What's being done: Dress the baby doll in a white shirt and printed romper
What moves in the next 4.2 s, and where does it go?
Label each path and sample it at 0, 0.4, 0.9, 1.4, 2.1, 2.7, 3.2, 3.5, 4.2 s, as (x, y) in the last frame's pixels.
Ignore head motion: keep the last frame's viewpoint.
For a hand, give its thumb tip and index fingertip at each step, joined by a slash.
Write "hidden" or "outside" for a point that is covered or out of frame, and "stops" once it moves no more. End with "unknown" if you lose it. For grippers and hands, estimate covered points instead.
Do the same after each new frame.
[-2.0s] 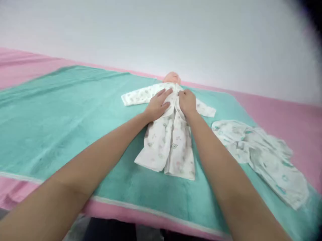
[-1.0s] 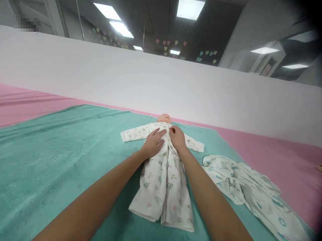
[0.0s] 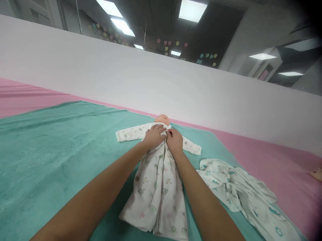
white printed baby shirt: (162, 137) (163, 138) (161, 138) (160, 137) (162, 137) (168, 137) (169, 137) (162, 138) (137, 141)
left hand: (164, 135)/(167, 130) (163, 136)/(166, 131) (158, 144)/(165, 139) (159, 143)/(165, 139) (161, 142)/(167, 140) (161, 141)/(160, 144) (159, 135)/(159, 138) (124, 128)/(123, 129) (124, 134)/(121, 136)
right hand: (169, 131)/(167, 134) (171, 132)/(171, 133) (162, 143)/(166, 145) (166, 143)/(166, 147) (168, 140)/(169, 143) (196, 143)/(192, 146) (193, 150)/(194, 148) (193, 149)/(192, 147) (147, 130)/(147, 127)

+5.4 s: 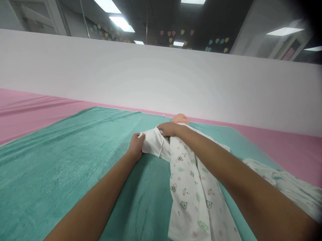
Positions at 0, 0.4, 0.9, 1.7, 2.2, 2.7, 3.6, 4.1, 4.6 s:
baby doll: (183, 137) (191, 137) (187, 139) (184, 136) (186, 136) (178, 136) (174, 136) (170, 137) (172, 139)
white printed baby shirt: (158, 145) (162, 145) (161, 146) (163, 148) (201, 147) (205, 150) (206, 152) (198, 150) (198, 152)
left hand: (145, 134)/(143, 134) (134, 137)/(136, 133) (136, 140)/(139, 134) (150, 138)/(152, 139) (203, 132)/(200, 128) (201, 142)/(199, 133) (204, 141)/(203, 140) (201, 135)/(196, 132) (204, 135)/(194, 130)
right hand: (161, 136)/(156, 134) (169, 132)/(168, 128) (161, 133)/(158, 127) (206, 138)/(204, 131) (217, 143)/(215, 141) (224, 144)/(222, 147) (243, 142)/(235, 143) stops

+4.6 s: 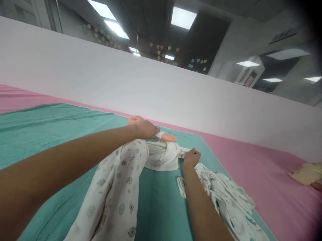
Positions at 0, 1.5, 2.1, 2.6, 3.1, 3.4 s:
white printed baby shirt: (161, 157) (156, 161) stops
white printed baby pants: (113, 195) (118, 205) (113, 215) (104, 233) (100, 237) outside
left hand: (158, 139)/(152, 134) (126, 146)/(121, 148) (108, 173)/(100, 176) (82, 223)/(76, 223) outside/(87, 216) outside
right hand: (194, 149)/(190, 150) (141, 156)/(148, 158) (140, 178)/(141, 179) (117, 233)/(130, 221) outside/(118, 237) outside

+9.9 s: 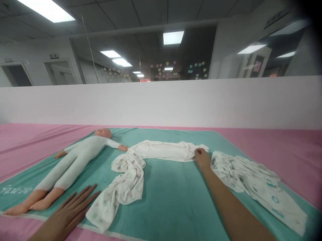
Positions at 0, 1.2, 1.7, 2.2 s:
white printed baby shirt: (165, 151) (169, 152) (185, 155) (174, 172)
left hand: (85, 213)/(98, 196) (141, 151)/(139, 148) (183, 148)/(182, 143) (177, 161)/(174, 159)
right hand: (196, 150)/(196, 149) (196, 150)/(193, 151) (191, 148)/(183, 146) (182, 165)/(174, 157)

